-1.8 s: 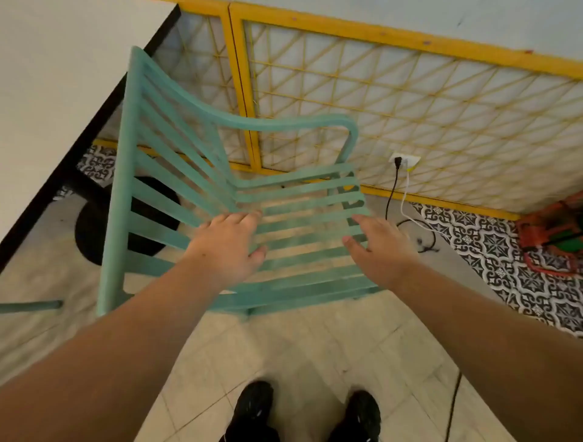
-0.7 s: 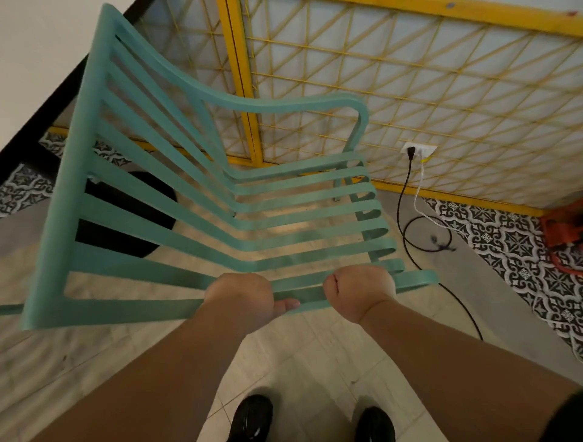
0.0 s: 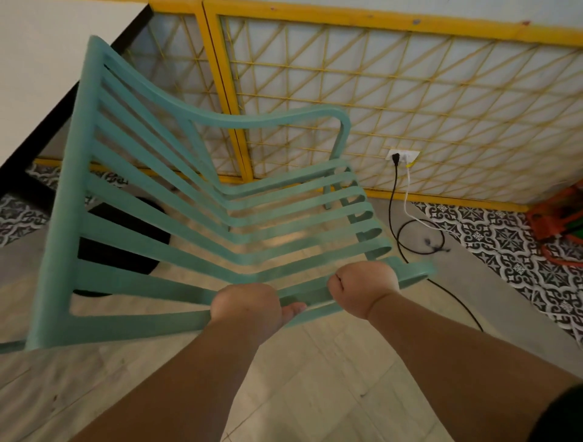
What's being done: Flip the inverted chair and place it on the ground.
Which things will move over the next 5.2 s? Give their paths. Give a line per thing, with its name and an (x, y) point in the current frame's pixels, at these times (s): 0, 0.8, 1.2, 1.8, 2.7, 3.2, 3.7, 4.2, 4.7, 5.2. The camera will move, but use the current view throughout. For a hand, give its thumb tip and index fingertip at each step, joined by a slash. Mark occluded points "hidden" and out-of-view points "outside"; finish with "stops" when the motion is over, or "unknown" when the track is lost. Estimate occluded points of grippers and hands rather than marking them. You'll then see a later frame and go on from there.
mint green slatted armchair: (237, 232) (272, 241) (277, 243) (270, 247) (276, 256) (287, 275) (285, 263) (281, 262) (290, 285) (295, 270)
left hand: (300, 302)/(258, 317) (360, 291)/(339, 298) (375, 286)/(341, 313) (343, 325)/(322, 304) (289, 344)/(284, 336) (346, 365)/(335, 357) (420, 357)/(397, 312) (307, 318)/(259, 314) (277, 312)/(238, 310) (297, 310)/(264, 317)
right hand: (332, 271)/(349, 290) (386, 248)/(407, 262) (386, 248)/(406, 264) (344, 274)/(351, 280) (345, 273)/(368, 291) (375, 285)/(394, 293) (384, 279)/(402, 289) (380, 275)/(399, 285) (342, 324)/(360, 341) (373, 321)/(385, 324)

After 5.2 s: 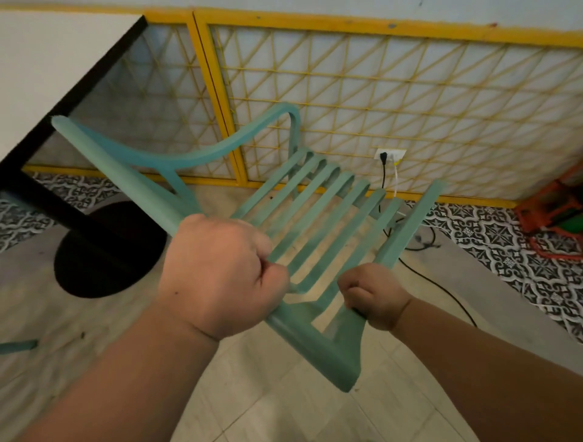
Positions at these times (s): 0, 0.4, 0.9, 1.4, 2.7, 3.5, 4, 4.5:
mint green slatted armchair: (269, 242) (278, 234) (286, 230) (288, 230) (275, 238) (287, 225) (273, 213) (240, 229)
left hand: (265, 269)/(234, 273) (293, 281)/(265, 296) (302, 274)/(277, 293) (300, 269)/(273, 288) (260, 250)/(217, 277) (300, 237)/(260, 277) (304, 231)/(264, 272) (183, 277)/(128, 281)
right hand: (347, 294)/(360, 298) (358, 279)/(368, 285) (357, 268)/(375, 274) (361, 287)/(345, 314) (395, 271)/(386, 295) (466, 198)/(437, 218) (377, 236)/(407, 280) (384, 231)/(409, 268)

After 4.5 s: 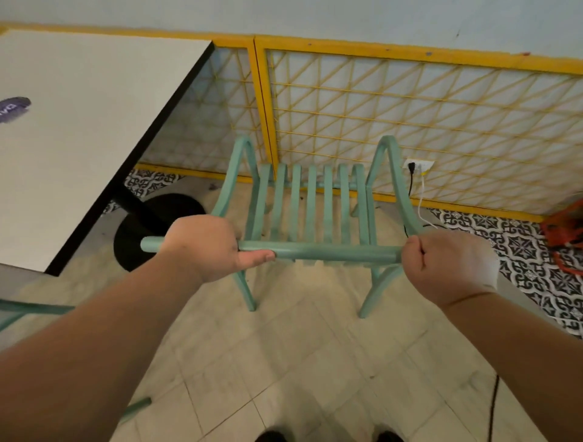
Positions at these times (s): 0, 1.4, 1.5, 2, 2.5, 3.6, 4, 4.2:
mint green slatted armchair: (310, 228) (315, 224) (313, 223) (307, 226) (303, 228) (329, 225) (327, 225) (321, 225)
left hand: (277, 258)/(226, 259) (336, 265)/(281, 283) (338, 265)/(281, 284) (282, 282)/(260, 277) (253, 284)/(251, 288) (343, 285)/(341, 292) (340, 292)/(340, 295) (365, 304)/(352, 298)
right hand: (415, 236)/(432, 265) (355, 206)/(374, 236) (336, 226)/(356, 253) (341, 232)/(362, 252) (347, 233)/(367, 251) (394, 204)/(410, 215) (381, 229)/(414, 196) (380, 230)/(394, 201)

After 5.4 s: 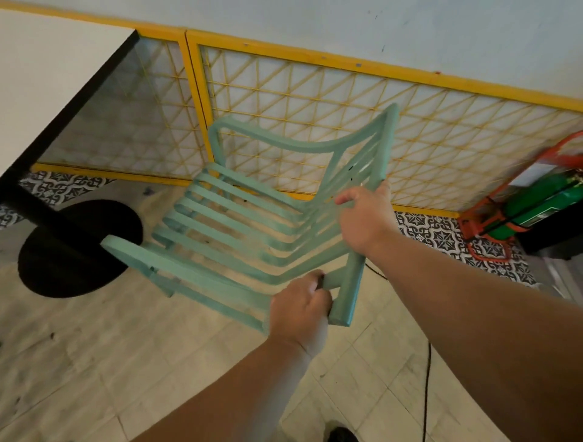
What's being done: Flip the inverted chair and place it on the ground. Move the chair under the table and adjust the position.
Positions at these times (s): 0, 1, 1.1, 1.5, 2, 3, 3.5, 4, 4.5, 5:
mint green slatted armchair: (278, 237) (290, 242) (292, 242) (294, 237) (292, 233) (280, 221) (270, 217) stops
left hand: (322, 293)/(330, 286) (281, 287)/(269, 308) (278, 287)/(269, 307) (280, 289)/(270, 305) (278, 288)/(278, 303) (277, 263)/(280, 272) (303, 208)/(284, 170) (255, 63)/outside unknown
right hand: (352, 213)/(336, 205) (362, 205)/(357, 196) (355, 215)/(352, 203) (339, 268)/(347, 259) (348, 261)/(334, 269) (357, 226)/(337, 229) (434, 146)/(442, 107) (580, 21)/outside unknown

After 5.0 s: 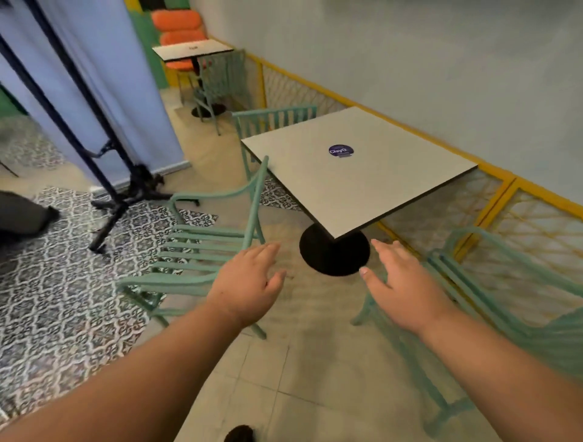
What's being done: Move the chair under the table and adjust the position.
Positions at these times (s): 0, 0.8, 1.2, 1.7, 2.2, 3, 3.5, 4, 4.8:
mint green slatted armchair: (214, 255) (214, 255) (214, 255) (214, 255) (213, 248) (212, 245) (210, 243) (209, 243) (207, 239)
left hand: (284, 268)/(277, 242) (120, 252)/(131, 237) (132, 239)/(138, 226) (152, 256)/(159, 249) (171, 271)/(163, 284) (168, 268)/(160, 278) (160, 258)/(152, 268) (170, 250)/(176, 253) (176, 259)/(169, 271)
right hand: (365, 266)/(374, 236) (183, 242)/(201, 223) (176, 227)/(193, 214) (172, 252)/(188, 245) (192, 270)/(204, 281) (194, 265)/(198, 280) (182, 260)/(187, 276) (182, 262)/(188, 270) (200, 252)/(207, 263)

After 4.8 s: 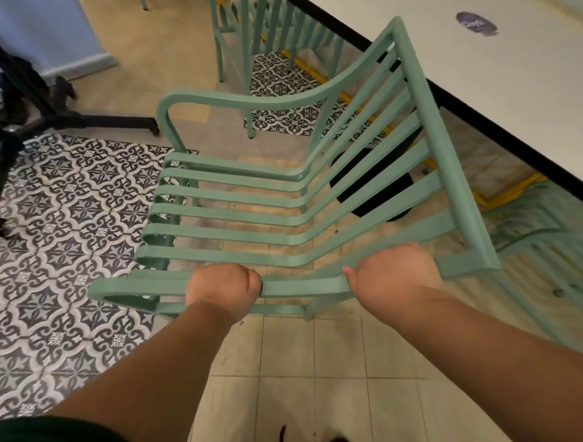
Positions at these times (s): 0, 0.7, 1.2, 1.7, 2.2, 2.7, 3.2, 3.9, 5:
mint green slatted armchair: (301, 211) (298, 209) (299, 209) (301, 211) (305, 206) (309, 214) (342, 220) stops
left hand: (250, 266)/(237, 291) (221, 258)/(204, 270) (213, 242)/(197, 261) (284, 270)/(270, 283) (281, 269)/(265, 283) (278, 269)/(263, 283) (277, 256)/(262, 265) (348, 287)/(350, 299) (321, 291)/(308, 305)
right hand: (349, 258)/(374, 281) (326, 308)/(306, 294) (298, 299)/(296, 286) (300, 308)/(297, 290) (361, 251)/(392, 257) (378, 247)/(412, 252) (369, 264)/(407, 290) (373, 269)/(412, 289) (429, 217)/(462, 236)

